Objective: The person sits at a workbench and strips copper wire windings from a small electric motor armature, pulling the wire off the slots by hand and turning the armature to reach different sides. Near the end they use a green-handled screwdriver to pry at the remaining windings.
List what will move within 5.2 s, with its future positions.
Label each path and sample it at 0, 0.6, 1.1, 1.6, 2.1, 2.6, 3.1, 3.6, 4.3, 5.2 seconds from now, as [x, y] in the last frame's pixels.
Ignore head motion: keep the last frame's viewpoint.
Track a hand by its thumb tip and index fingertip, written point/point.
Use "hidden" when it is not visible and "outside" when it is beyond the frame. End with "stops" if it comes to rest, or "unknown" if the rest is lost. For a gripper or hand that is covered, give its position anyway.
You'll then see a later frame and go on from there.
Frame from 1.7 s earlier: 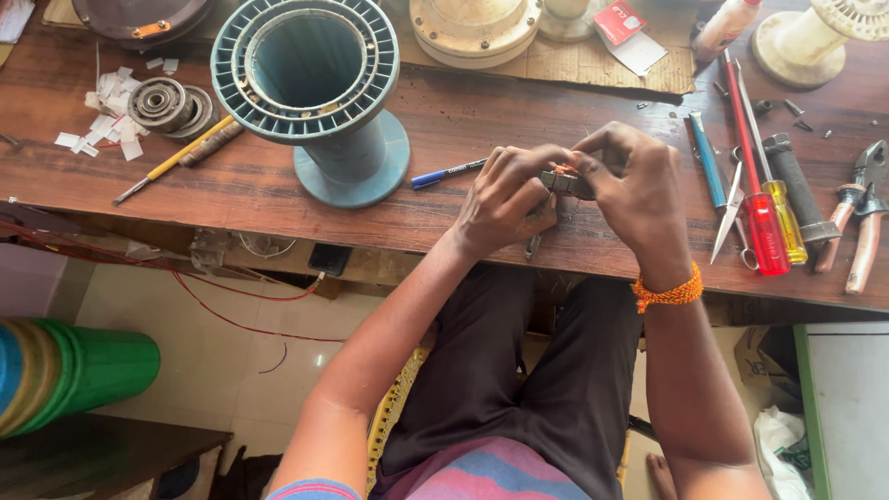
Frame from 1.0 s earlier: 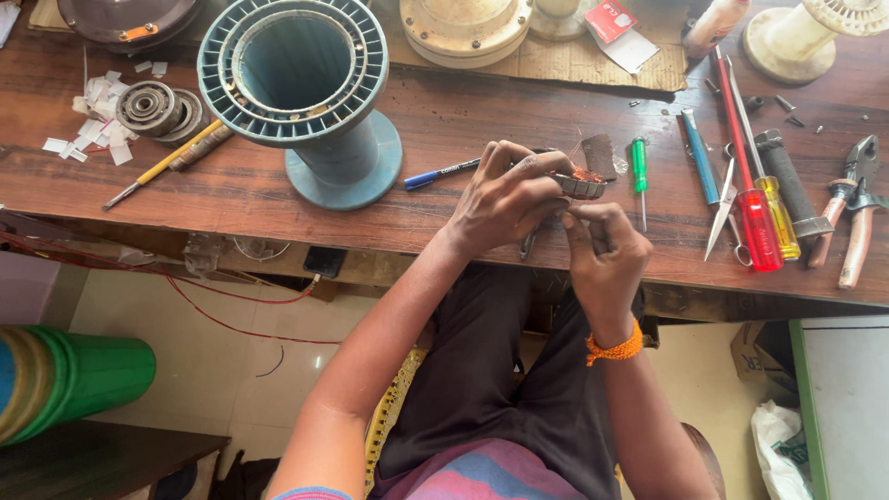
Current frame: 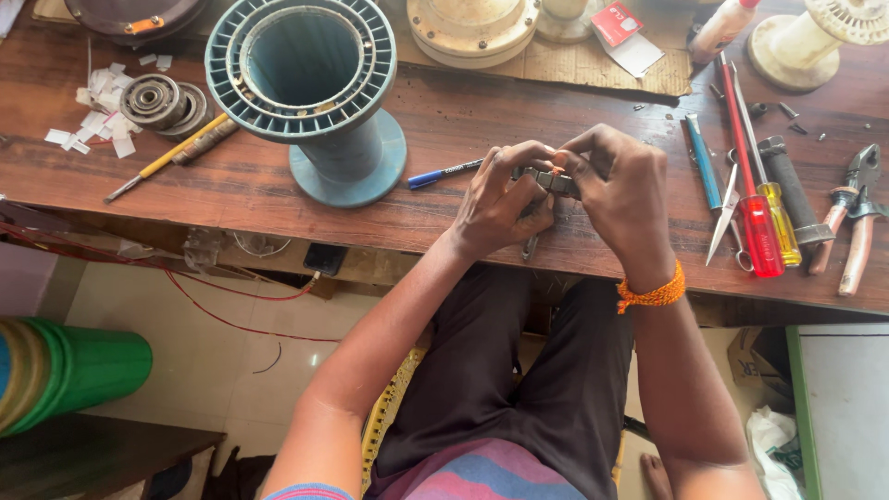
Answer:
motor armature with copper windings: [553, 181] [571, 183] [572, 183] [569, 183] [552, 182] [567, 186] stops
left hand: [548, 202]/[534, 192] [567, 205]/[543, 190] [562, 208]/[567, 193] [556, 205]/[544, 205] [550, 200]/[541, 194] [562, 201]/[546, 192] [559, 209]/[567, 204] [556, 200]/[538, 201] [569, 205]/[553, 194] [561, 202]/[562, 184]
right hand: [563, 152]/[567, 151] [592, 207]/[598, 208] [577, 216]/[584, 215] [578, 226]/[586, 225] [564, 164]/[569, 160] [600, 186]/[606, 185] [572, 222]/[580, 228] [586, 208]/[594, 206] [601, 173]/[606, 167] [577, 219]/[585, 222]

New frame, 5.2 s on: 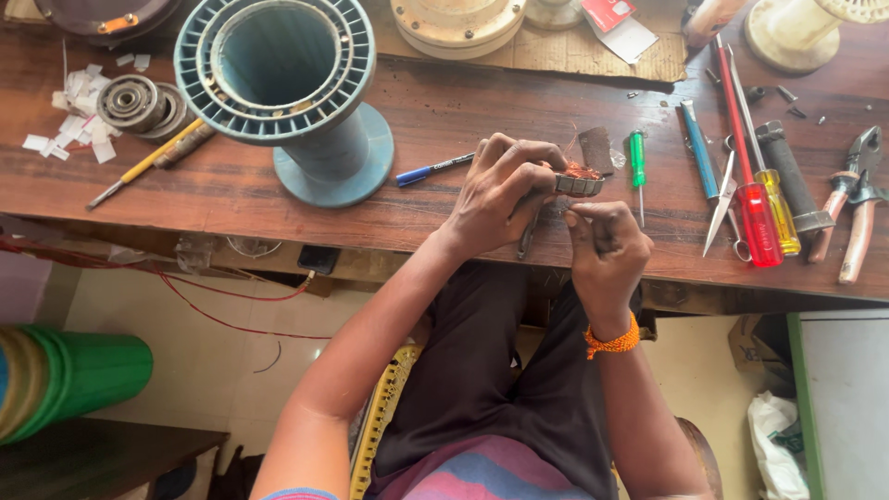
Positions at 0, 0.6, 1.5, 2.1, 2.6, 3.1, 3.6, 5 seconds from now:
motor armature with copper windings: [564, 179] [560, 189] [549, 182] [555, 168] [546, 171] [559, 173] [565, 176] [570, 177]
left hand: [552, 196]/[552, 178] [552, 225]/[567, 165] [528, 209]/[562, 168] [540, 202]/[550, 203] [539, 199]/[518, 193] [541, 201]/[525, 193] [552, 194]/[533, 180] [556, 198]/[542, 191]
right hand: [569, 212]/[577, 216] [558, 238]/[563, 238] [548, 237]/[547, 231] [546, 229]/[553, 223] [574, 166]/[580, 159] [583, 143]/[587, 136] [585, 200]/[594, 195] [592, 156]/[599, 151]

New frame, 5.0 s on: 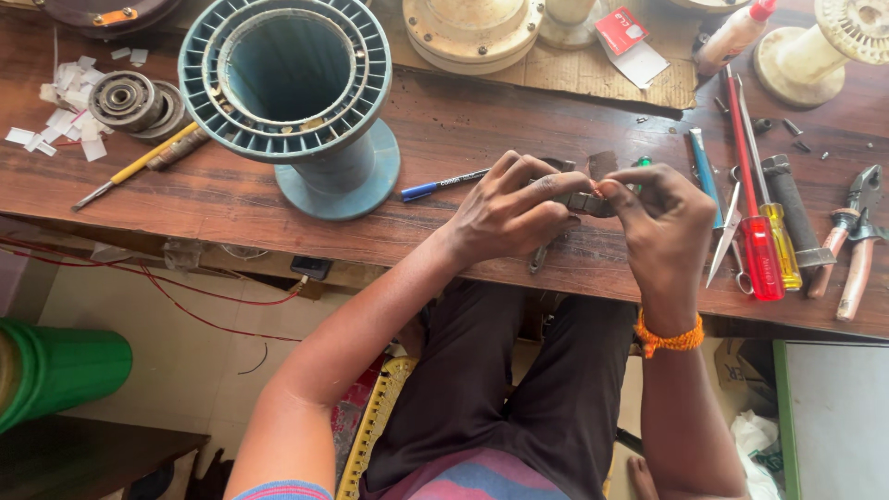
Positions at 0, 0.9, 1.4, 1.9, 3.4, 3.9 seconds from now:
left hand: [563, 220]/[549, 213] [558, 218]/[546, 216] [555, 216]/[540, 208] [555, 216]/[543, 208] [559, 215]/[546, 214] [543, 229]/[538, 218]
right hand: [602, 181]/[609, 176] [574, 246]/[581, 246] [578, 172]/[581, 165] [606, 220]/[614, 214] [613, 177]/[618, 176] [591, 224]/[595, 227]

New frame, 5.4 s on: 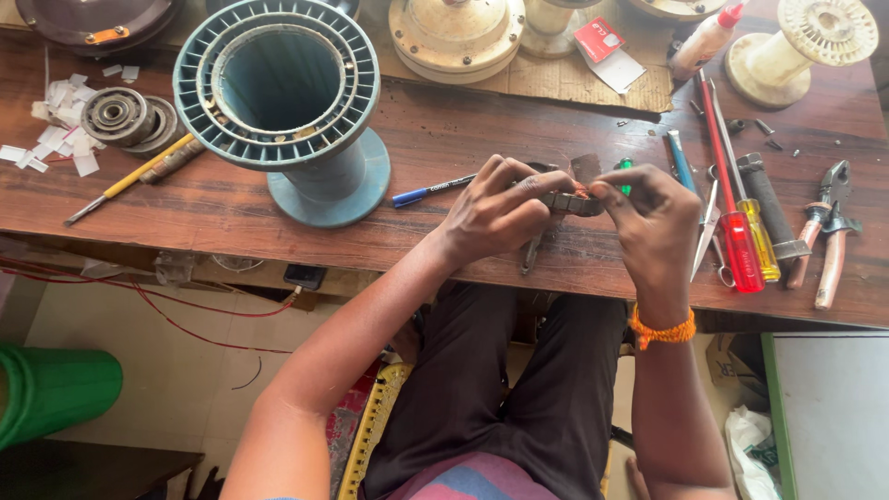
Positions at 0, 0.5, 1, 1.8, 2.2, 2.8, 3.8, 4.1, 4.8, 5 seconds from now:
left hand: [551, 219]/[529, 216] [543, 219]/[554, 212] [555, 220]/[537, 214] [546, 219]/[532, 215] [541, 216]/[543, 212] [545, 221]/[543, 219] [540, 217]/[524, 213] [550, 220]/[536, 211] [536, 214]/[522, 218] [540, 215]/[526, 213]
right hand: [594, 184]/[599, 178] [564, 233]/[572, 232] [568, 248]/[577, 246] [600, 198]/[606, 197] [565, 232]/[572, 233] [567, 247]/[571, 246] [593, 200]/[599, 194] [571, 236]/[577, 232] [574, 214]/[584, 211] [559, 181]/[565, 174]

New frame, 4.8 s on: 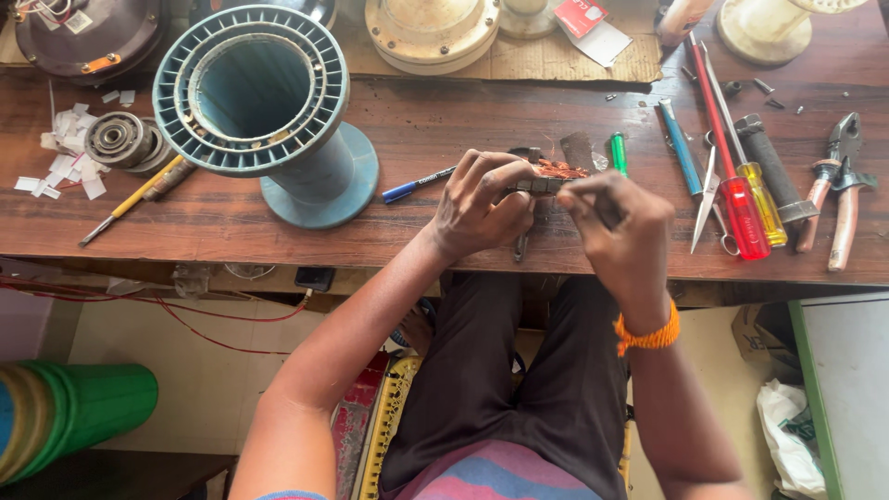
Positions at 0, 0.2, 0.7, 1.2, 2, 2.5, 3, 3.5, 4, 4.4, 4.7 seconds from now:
left hand: [527, 198]/[513, 203] [531, 198]/[516, 198] [541, 202]/[526, 202] [543, 201]/[560, 208] [532, 199]/[520, 200] [548, 207]/[530, 201] [543, 206]/[539, 208] [543, 198]/[522, 196] [538, 203]/[523, 201] [542, 205]/[560, 205] [541, 203]/[538, 209]
right hand: [564, 194]/[574, 190] [545, 162]/[551, 155] [581, 173]/[589, 175] [554, 229]/[561, 236] [557, 153]/[565, 152] [575, 204]/[584, 204] [558, 230]/[569, 233] [551, 149]/[558, 149] [591, 186]/[596, 182] [556, 215]/[565, 222] [559, 232]/[565, 234]

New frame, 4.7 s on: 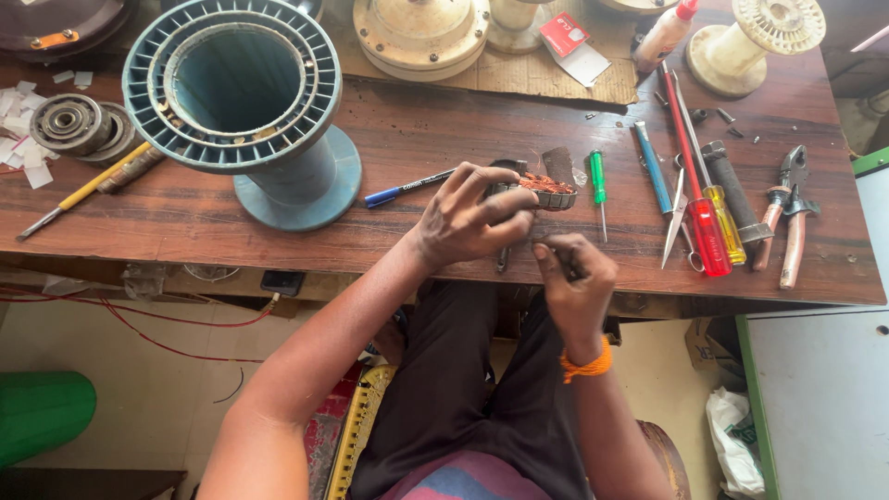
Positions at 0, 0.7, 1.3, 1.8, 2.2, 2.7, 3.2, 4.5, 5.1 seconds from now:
left hand: [523, 215]/[520, 221] [519, 217]/[507, 213] [517, 217]/[514, 214] [522, 212]/[511, 213] [518, 211]/[509, 206] [520, 214]/[507, 213] [524, 217]/[542, 221] [517, 209]/[500, 213] [521, 217]/[527, 219]
right hand: [538, 244]/[543, 246] [550, 166]/[554, 159] [546, 221]/[553, 223] [547, 235]/[555, 234] [531, 170]/[537, 166] [566, 190]/[573, 182] [533, 232]/[543, 238] [564, 208]/[570, 202] [532, 244]/[538, 247]

